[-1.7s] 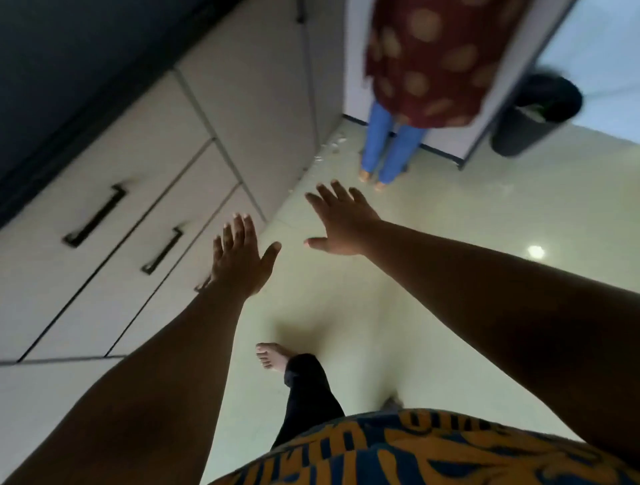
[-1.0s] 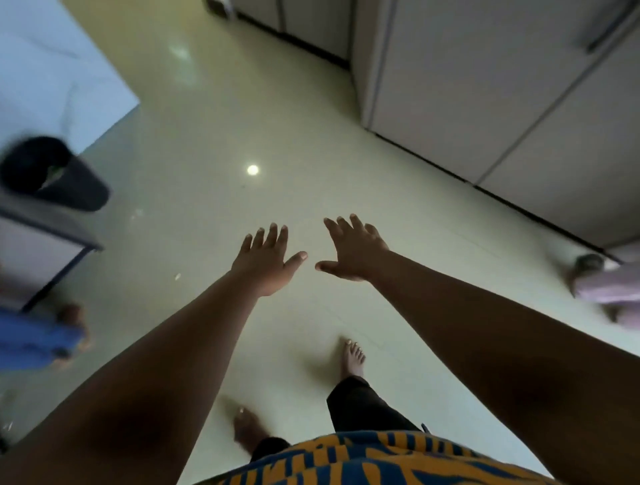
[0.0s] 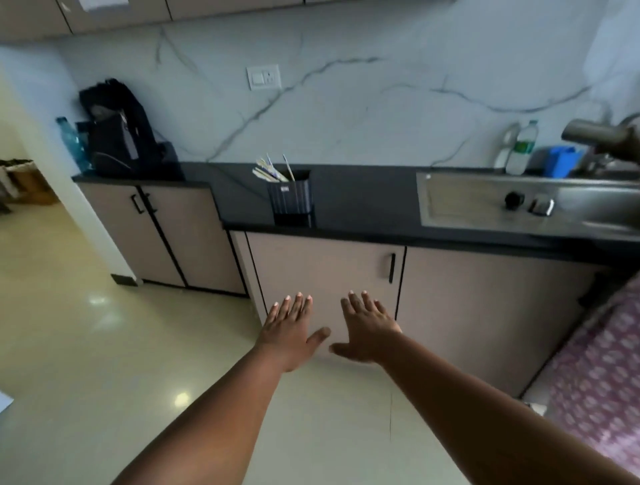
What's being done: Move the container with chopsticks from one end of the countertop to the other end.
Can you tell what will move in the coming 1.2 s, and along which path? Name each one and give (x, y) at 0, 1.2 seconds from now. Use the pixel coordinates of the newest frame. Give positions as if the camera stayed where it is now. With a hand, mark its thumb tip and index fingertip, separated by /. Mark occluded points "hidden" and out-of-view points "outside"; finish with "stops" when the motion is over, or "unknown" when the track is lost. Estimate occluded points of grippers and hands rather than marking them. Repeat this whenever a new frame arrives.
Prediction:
left hand: (328, 326)/(308, 292) (260, 192)/(245, 183)
right hand: (328, 342)/(344, 290) (314, 168)/(322, 169)

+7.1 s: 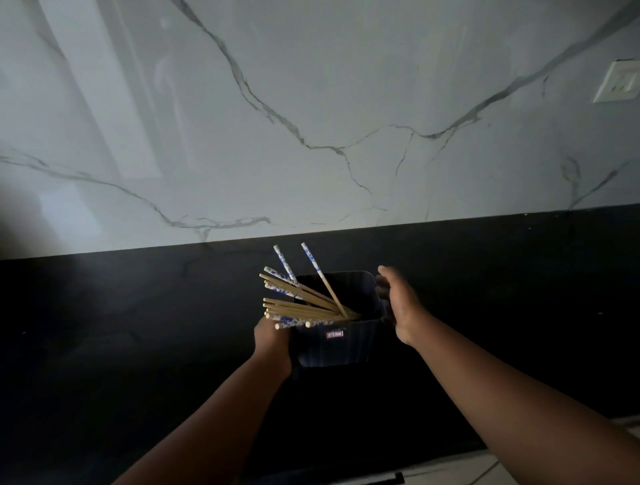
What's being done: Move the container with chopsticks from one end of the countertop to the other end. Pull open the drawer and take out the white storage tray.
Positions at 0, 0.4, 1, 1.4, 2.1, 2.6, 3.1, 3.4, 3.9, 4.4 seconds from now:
ribbed drawer with black handle: (365, 479) (365, 479) (365, 479) (361, 482) outside outside outside outside stops
left hand: (277, 321)/(292, 319) (284, 391)/(280, 373) (290, 484)/(258, 423) outside/(258, 421) (280, 480)/(258, 422) (281, 481)/(257, 423) outside/(259, 442) outside outside (289, 450)/(298, 461)
right hand: (374, 266)/(367, 280) (403, 352)/(402, 347) outside outside/(360, 479) outside outside outside outside outside (437, 439)/(443, 462)

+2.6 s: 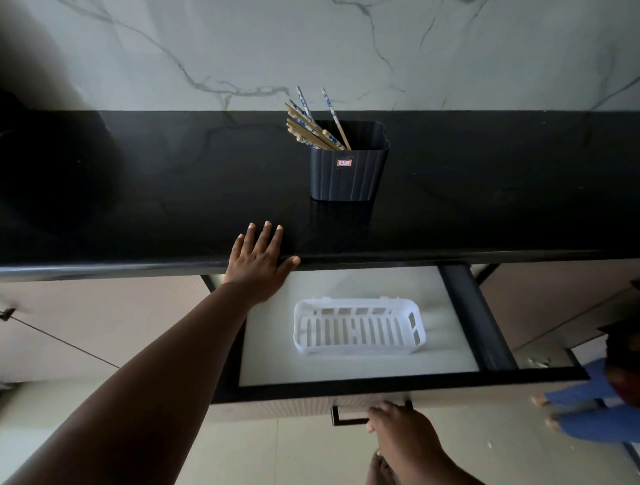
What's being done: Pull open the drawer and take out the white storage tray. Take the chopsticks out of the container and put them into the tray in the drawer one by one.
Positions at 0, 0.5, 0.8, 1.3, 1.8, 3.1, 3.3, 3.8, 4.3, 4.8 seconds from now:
ribbed drawer with black handle: (371, 406) (373, 424) (350, 279) stops
white slotted storage tray: (359, 326) (359, 326) (359, 326) (361, 331) (369, 314) stops
pair of blue-patterned wooden chopsticks: hidden hidden hidden hidden hidden (341, 145) (341, 145) (345, 150) (339, 150) (362, 67)
left hand: (295, 256)/(277, 225) (295, 268)/(279, 235) (311, 305)/(301, 299) (287, 293)/(297, 324) (305, 210)/(310, 230) (235, 135)/(269, 162) (212, 123)/(248, 144) (250, 122)/(277, 146) (274, 119)/(304, 146) (269, 52)/(257, 57)
right hand: (382, 483)/(383, 458) (367, 436)/(383, 431) (425, 315)/(422, 314) (415, 311)/(414, 317) (414, 217)/(416, 235) (369, 171)/(368, 132) (334, 191)/(328, 163) (337, 154)/(342, 155) (336, 160)/(345, 167) (354, 55)/(349, 59)

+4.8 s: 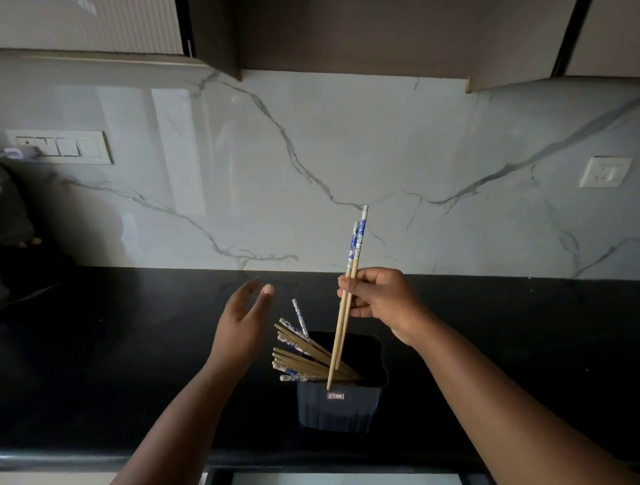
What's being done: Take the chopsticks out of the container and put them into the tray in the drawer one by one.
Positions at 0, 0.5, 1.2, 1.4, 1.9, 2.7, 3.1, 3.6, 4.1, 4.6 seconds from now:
pair of blue-patterned wooden chopsticks: (347, 296) (335, 325) (351, 340) (356, 344) (416, 343) (382, 403) outside outside outside outside
left hand: (273, 285)/(265, 276) (344, 268)/(351, 275) (357, 267)/(360, 266) (363, 270)/(368, 269) (428, 350)/(448, 358) (317, 393)/(315, 338) (270, 385)/(257, 352) (274, 397)/(255, 366) stops
right hand: (341, 282)/(338, 283) (327, 308)/(323, 310) (338, 334)/(333, 330) (344, 337)/(339, 333) (382, 330)/(375, 362) (367, 399)/(362, 390) outside outside outside outside

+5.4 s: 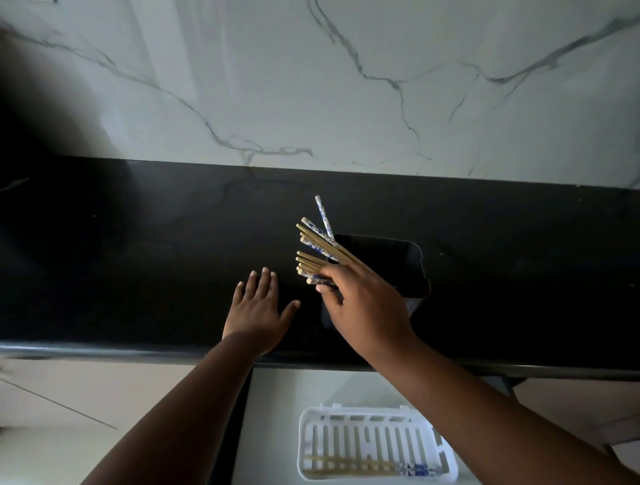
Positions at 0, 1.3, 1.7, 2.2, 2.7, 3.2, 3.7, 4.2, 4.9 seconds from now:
pair of blue-patterned wooden chopsticks: (326, 281) (427, 189) (397, 220) (401, 212) (403, 195) (388, 164) (398, 220) (391, 246) (375, 444)
left hand: (296, 299)/(272, 268) (335, 182)/(344, 158) (417, 254)/(441, 233) (452, 199)/(478, 194) (437, 192)/(457, 184) (406, 149)/(409, 150) (416, 198)/(411, 205) (394, 194)/(380, 215) (303, 307)/(283, 276)
right hand: (322, 287)/(323, 273) (512, 112)/(507, 104) (476, 143)/(462, 151) (443, 178)/(409, 203) (411, 212)/(396, 213) (404, 220)/(397, 225) (392, 236)/(396, 228) (384, 267)/(389, 249) (391, 446)/(380, 455)

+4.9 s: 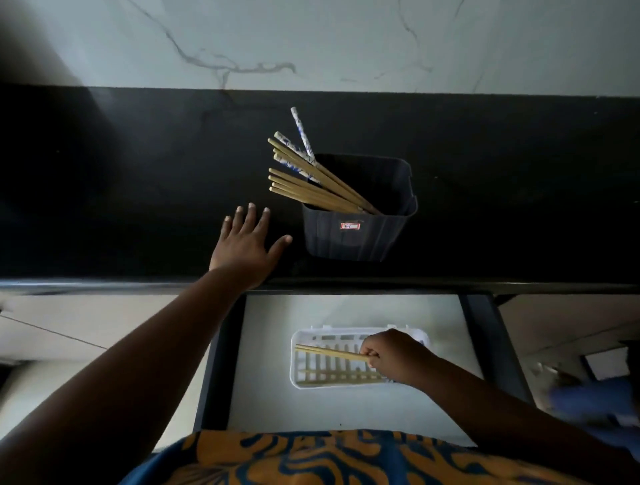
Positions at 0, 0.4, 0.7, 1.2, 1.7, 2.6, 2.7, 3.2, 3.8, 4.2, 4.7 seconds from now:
pair of blue-patterned wooden chopsticks: (315, 191) (315, 191) (315, 191) (315, 191) (315, 191) (378, 145) (401, 112) (401, 90) (387, 125) (388, 136) (389, 121)
left hand: (287, 235)/(266, 205) (286, 232)/(266, 203) (286, 232)/(266, 203) (286, 233)/(266, 202) (282, 232)/(264, 200) (282, 229)/(263, 200) (282, 229)/(265, 203) (429, 73)/(422, 66) (415, 113)/(424, 117) (413, 138)/(420, 131) (402, 143)/(405, 135)
right hand: (377, 359)/(367, 367) (379, 365)/(369, 372) (374, 367)/(366, 369) (352, 348)/(344, 347) (279, 214)/(296, 190) (375, 78)/(372, 77) (423, 12)/outside outside outside outside (410, 45)/(412, 27)

